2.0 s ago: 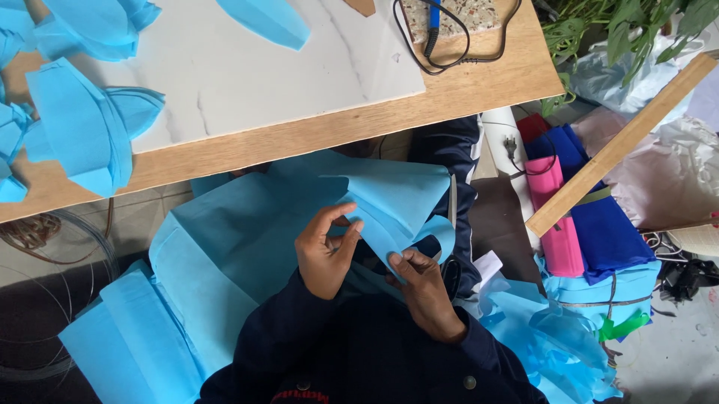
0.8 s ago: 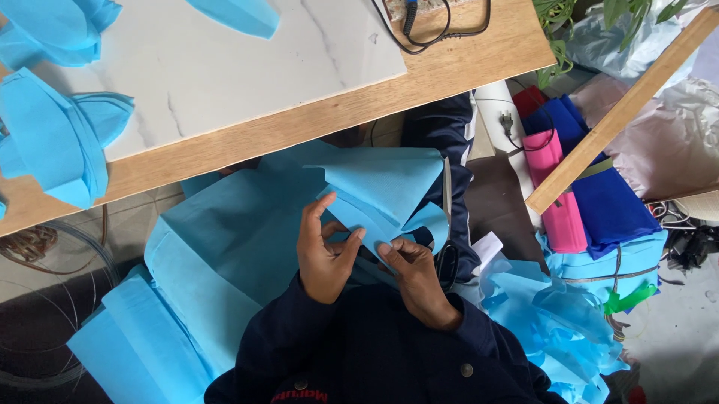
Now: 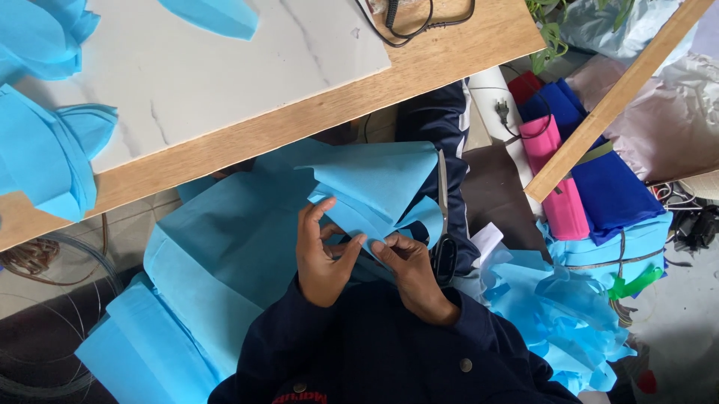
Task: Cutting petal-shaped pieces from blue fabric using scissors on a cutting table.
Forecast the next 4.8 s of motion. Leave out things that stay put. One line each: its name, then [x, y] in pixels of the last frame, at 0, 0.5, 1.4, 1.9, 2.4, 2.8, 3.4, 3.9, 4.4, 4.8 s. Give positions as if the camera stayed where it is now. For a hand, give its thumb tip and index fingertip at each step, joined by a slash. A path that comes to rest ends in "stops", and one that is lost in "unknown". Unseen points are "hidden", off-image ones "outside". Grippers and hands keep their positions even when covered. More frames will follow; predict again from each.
black-handled scissors: [444, 224] [444, 224] [457, 281] [414, 283] [382, 256] [376, 255] [374, 259] stops
blue fabric offcut sheet: [380, 176] [379, 175] [369, 172] [370, 168] [371, 170] [369, 172] [364, 175] [364, 178] [365, 183] [365, 186]
narrow creased blue fabric petal: [351, 217] [345, 215] [334, 202] [330, 197] [333, 206] [331, 209] [327, 214] [326, 216] [333, 230] [332, 232]
left hand: [357, 233]/[330, 201] [348, 225]/[323, 196] [335, 211]/[308, 181] [333, 208]/[305, 177] [331, 213]/[307, 181] [331, 216]/[308, 182] [334, 223]/[306, 183] [329, 225]/[306, 188] [336, 239]/[317, 199] [336, 241]/[315, 201]
right hand: [373, 239]/[380, 253] [421, 269]/[428, 271] [462, 342]/[459, 272] [429, 324]/[405, 284] [394, 301]/[374, 251] [387, 304]/[371, 248] [391, 312]/[374, 255] [389, 313]/[374, 259] stops

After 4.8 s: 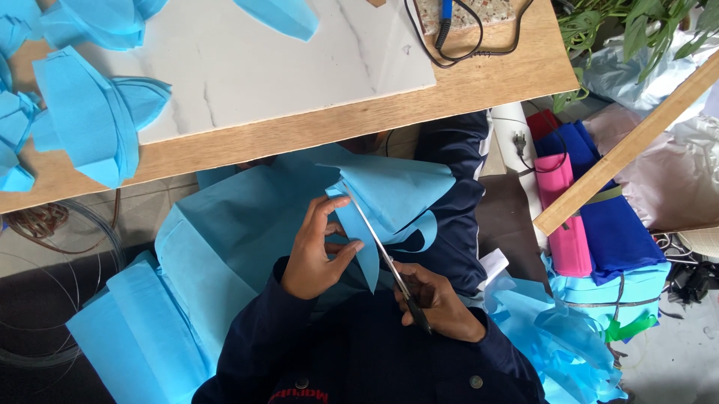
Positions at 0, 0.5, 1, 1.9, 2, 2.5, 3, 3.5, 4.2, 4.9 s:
black-handled scissors: [392, 267] [388, 268] [384, 267] [385, 261] [384, 261] [384, 263] [385, 260] [386, 260] [471, 237] [462, 247]
blue fabric offcut sheet: [398, 193] [396, 191] [394, 192] [397, 194] [399, 194] [397, 196] [397, 196] [398, 194] [343, 194] [343, 194]
narrow creased blue fabric petal: [359, 233] [357, 234] [353, 237] [364, 257] [363, 259] [359, 261] [366, 270] [365, 272] [383, 239] [388, 204]
left hand: [362, 243]/[347, 201] [346, 219]/[341, 202] [343, 221]/[332, 202] [357, 236]/[350, 212] [357, 237]/[349, 213] [354, 240]/[348, 215] [363, 249]/[361, 223] [364, 251]/[360, 225] [372, 228]/[366, 194] [386, 214]/[360, 172]
right hand: [401, 322]/[391, 265] [395, 320]/[385, 265] [395, 322]/[384, 265] [401, 321]/[382, 262] [400, 321]/[382, 263] [398, 323]/[385, 263] [399, 320]/[385, 261] [397, 320]/[386, 259] [453, 270]/[481, 237] [438, 268]/[458, 235]

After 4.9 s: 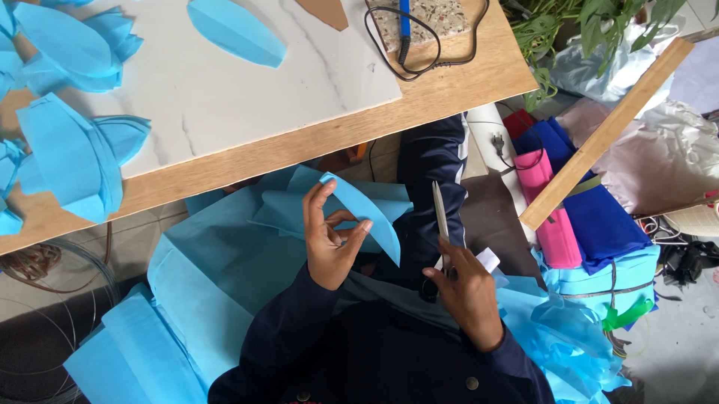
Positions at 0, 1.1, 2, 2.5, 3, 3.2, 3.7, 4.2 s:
black-handled scissors: [445, 249] [397, 259] stops
narrow creased blue fabric petal: [366, 213] [371, 223] [386, 245] [360, 221] [364, 230] [379, 210] [334, 91] [332, 88]
wide blue fabric petal: hidden hidden hidden hidden hidden [332, 220] [296, 218] [286, 201]
left hand: [366, 223]/[336, 185] [342, 204]/[321, 199] [375, 257]/[390, 263] [362, 219]/[344, 251] [344, 222]/[356, 212] [317, 212]/[343, 203] [278, 209]/[313, 192] [287, 199]/[304, 184]
right hand: [425, 272]/[441, 238] [383, 248]/[384, 256] [400, 225]/[390, 208] [377, 229]/[378, 199] [368, 215]/[369, 211] [388, 198]/[388, 199] [334, 64]/[343, 46] [309, 234]/[309, 203]

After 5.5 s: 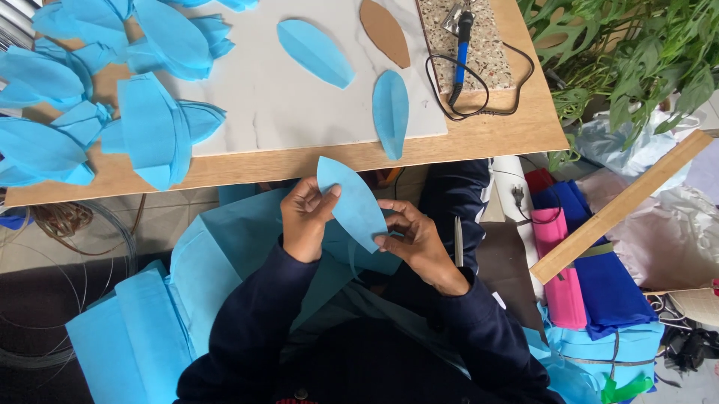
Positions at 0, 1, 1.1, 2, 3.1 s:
wide blue fabric petal: [352, 203] [321, 68] [323, 59] [313, 46] [295, 14]
left hand: [343, 187]/[338, 185] [305, 55]/[302, 29] [305, 47]/[304, 19] [288, 26]/[285, 5] [335, 53]/[317, 28]
right hand: [377, 241]/[379, 204] [419, 247]/[416, 218] [420, 245]/[418, 218] [425, 249]/[424, 225] [420, 254]/[417, 230]

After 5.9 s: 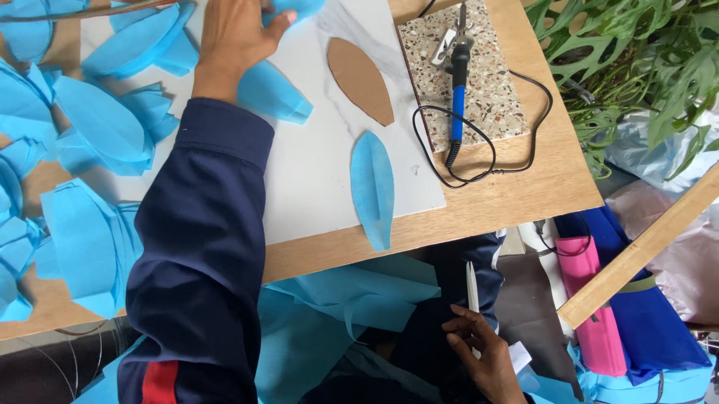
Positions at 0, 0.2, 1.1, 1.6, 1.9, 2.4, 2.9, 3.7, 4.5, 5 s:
blue fabric offcut sheet: [359, 294] [359, 294] [359, 294] [359, 294] [359, 294] [359, 294] [359, 294] [359, 294] [447, 289] [482, 284]
wide blue fabric petal: [270, 92] [270, 92] outside [281, 15] [276, 19] hidden hidden hidden hidden hidden
flat blue fabric petal: [270, 94] [270, 94] outside [281, 15] [276, 20] hidden hidden hidden hidden hidden
small stack of blue fabric petals: [292, 9] [277, 13] [277, 20] [277, 20] [277, 20] hidden hidden hidden hidden hidden
left hand: [290, 21]/[265, 20] [242, 36]/[261, 22] outside [267, 2]/[292, 13] [291, 11]/[303, 22] unknown
right hand: [451, 337]/[453, 308] [451, 341]/[452, 311] [452, 340]/[454, 309] [457, 333]/[460, 304] [458, 334]/[462, 304] [456, 337]/[461, 312] [449, 354]/[456, 330] [441, 370]/[461, 337] [492, 326]/[492, 317] [542, 346]/[543, 304]

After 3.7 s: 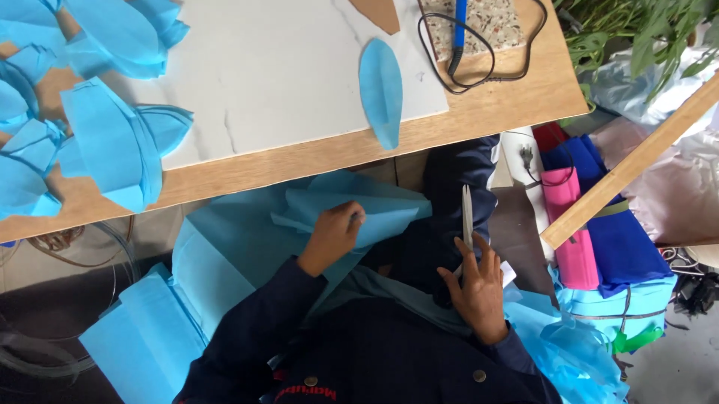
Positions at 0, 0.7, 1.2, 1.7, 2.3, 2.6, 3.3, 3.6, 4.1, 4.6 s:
blue fabric offcut sheet: [357, 213] [446, 195] [479, 182] [405, 240] [374, 231] [376, 230] [365, 233] [361, 232] [369, 194] [398, 209]
left hand: [361, 218]/[358, 225] [338, 263]/[328, 191] [336, 238]/[315, 202] [292, 241]/[278, 277] [280, 234]/[289, 236] [276, 252]/[250, 249] [276, 248]/[274, 227] [272, 249]/[272, 229] [260, 208]/[282, 209] [392, 265]/[390, 268]
right hand: [440, 270]/[458, 239] [488, 206]/[488, 199] [532, 206]/[534, 177] [470, 207]/[474, 214] [443, 209]/[445, 205] [447, 227]/[472, 212] [439, 222]/[433, 205] [431, 233]/[425, 211] [450, 167]/[444, 172] [484, 180]/[482, 183]

